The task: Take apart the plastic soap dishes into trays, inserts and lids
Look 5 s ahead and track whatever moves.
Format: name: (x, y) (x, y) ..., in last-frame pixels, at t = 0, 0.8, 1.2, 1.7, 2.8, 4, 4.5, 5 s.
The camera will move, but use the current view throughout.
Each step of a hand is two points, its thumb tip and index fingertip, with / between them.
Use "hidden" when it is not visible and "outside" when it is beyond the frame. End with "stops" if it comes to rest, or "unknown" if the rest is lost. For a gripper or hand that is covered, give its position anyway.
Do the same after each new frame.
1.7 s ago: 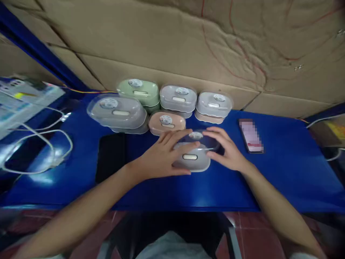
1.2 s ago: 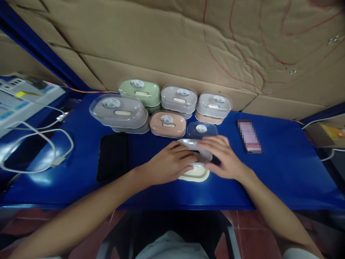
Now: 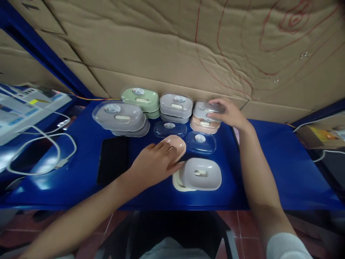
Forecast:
small clear lid: (201, 142) (201, 142) (201, 142) (201, 142) (201, 142) (201, 142) (201, 142) (219, 162)
small gray insert: (202, 174) (202, 174) (202, 174) (202, 174) (208, 166) (199, 151) (201, 151) (192, 155)
pink insert: (172, 147) (173, 137) (152, 142) stops
small cream tray: hidden (184, 148) (159, 150) stops
small clear lid: (208, 109) (204, 114) (206, 114) (202, 114) (200, 114) hidden hidden hidden
small gray insert: (208, 113) (204, 118) (206, 121) (201, 120) (204, 120) (207, 123) stops
small clear lid: (205, 123) (205, 123) (210, 135) (210, 134) (218, 135) (221, 132) (236, 120) (228, 115)
pink insert: (204, 127) (204, 127) (213, 141) (213, 140) (217, 138) (215, 135) (227, 120) (219, 113)
left hand: (180, 159)/(179, 150) (181, 144)/(190, 136) (206, 143)/(206, 130) (204, 147)/(209, 138) (220, 186)/(214, 165) (203, 155)/(202, 143) (202, 155)/(202, 146) (219, 202)/(228, 182)
right hand: (207, 114)/(208, 103) (204, 112)/(202, 109) (205, 109)/(203, 109) (201, 123)/(198, 117) (201, 118)/(201, 119) (219, 147)/(213, 119) (228, 130)/(234, 111) (219, 125)/(232, 104)

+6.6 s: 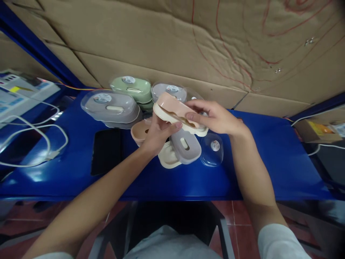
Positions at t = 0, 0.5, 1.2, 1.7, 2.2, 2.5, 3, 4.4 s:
pink insert: (177, 109) (213, 98) (210, 103) (195, 89) (184, 102) stops
small cream tray: (178, 123) (177, 117) (169, 127) stops
medium clear lid: (169, 91) (169, 91) (170, 91) (161, 81) (172, 78) (182, 93) (158, 93) (138, 98)
medium gray insert: (168, 94) (168, 94) (170, 97) (162, 89) (174, 87) (183, 102) (186, 99) (174, 95)
left hand: (182, 124)/(170, 100) (191, 134)/(165, 96) (168, 102)/(166, 86) (170, 102)/(161, 77) (175, 108)/(162, 71) (180, 117)/(176, 90) (164, 104)/(152, 86) (167, 105)/(169, 101)
right hand: (184, 118)/(177, 112) (217, 102)/(215, 102) (210, 112)/(208, 104) (198, 104)/(195, 87) (197, 93)/(196, 70) (183, 105)/(186, 73) (185, 111)/(188, 90) (190, 111)/(191, 81)

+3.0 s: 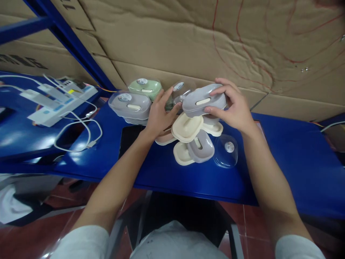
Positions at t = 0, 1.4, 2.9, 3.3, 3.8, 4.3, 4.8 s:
medium clear lid: (177, 94) (163, 98) stops
medium gray insert: (204, 100) (192, 96) (206, 95) (231, 109) (234, 111) (236, 117) (236, 117)
medium cream tray: (204, 103) (188, 113) (194, 124) (225, 133) (232, 135) stops
large clear lid: (129, 102) (129, 102) (132, 105) (132, 98) (159, 95) (154, 96) (199, 107)
large gray insert: (132, 109) (132, 109) (134, 110) (134, 103) (161, 101) (155, 103) (199, 115)
large cream tray: hidden hidden hidden (145, 112) (130, 133) stops
left hand: (182, 104)/(172, 88) (186, 105)/(187, 101) (136, 128)/(130, 94) (143, 118)/(125, 87) (166, 113)/(146, 84) (164, 118)/(143, 89) (201, 133)/(189, 93)
right hand: (202, 111)/(206, 92) (206, 111)/(209, 83) (211, 111)/(217, 101) (230, 117)/(235, 110) (240, 114)/(239, 114) (253, 143)/(271, 132) (217, 131)/(227, 100)

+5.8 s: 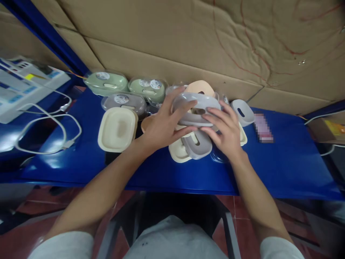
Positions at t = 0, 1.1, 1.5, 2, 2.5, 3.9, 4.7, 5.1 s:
large gray insert: (197, 111) (245, 115) stops
large cream tray: (118, 129) (181, 124) (179, 124) (184, 128) (183, 127) (158, 128) stops
large clear lid: (123, 101) (123, 101) (123, 101) (124, 103) (113, 71) (219, 122) stops
large gray insert: (126, 106) (126, 106) (126, 106) (126, 110) (113, 82) (182, 115) (184, 125) (184, 125)
large clear lid: (106, 80) (106, 80) (106, 80) (106, 80) (106, 80) (106, 80) (112, 86) (110, 87)
green insert: (107, 86) (107, 86) (107, 86) (107, 86) (107, 86) (107, 86) (117, 90) (115, 91)
left hand: (195, 125)/(194, 101) (168, 114)/(176, 112) (149, 104)/(152, 98) (124, 120)/(115, 93) (109, 102)/(90, 64) (184, 136)/(182, 117) (123, 102)/(111, 81) unknown
right hand: (202, 128)/(202, 115) (229, 111)/(237, 98) (190, 136)/(187, 125) (200, 128)/(197, 125) (192, 136)/(198, 113) (190, 135)/(189, 119) (186, 142)/(180, 129) (187, 140)/(182, 129)

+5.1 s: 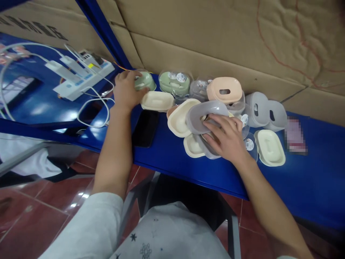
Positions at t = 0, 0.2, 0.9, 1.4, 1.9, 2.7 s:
large gray insert: (207, 118) (206, 116) (206, 116) (205, 125) (205, 135) (205, 135)
large clear lid: (143, 78) (142, 79) (136, 65) (203, 109) (170, 93) (146, 81)
green insert: (147, 82) (146, 82) (149, 69) (205, 116) (205, 117) (213, 111)
right hand: (206, 134)/(203, 123) (207, 134)/(204, 122) (207, 135)/(207, 116) (212, 134)/(231, 116) (213, 134)/(218, 126) (214, 128)/(217, 116)

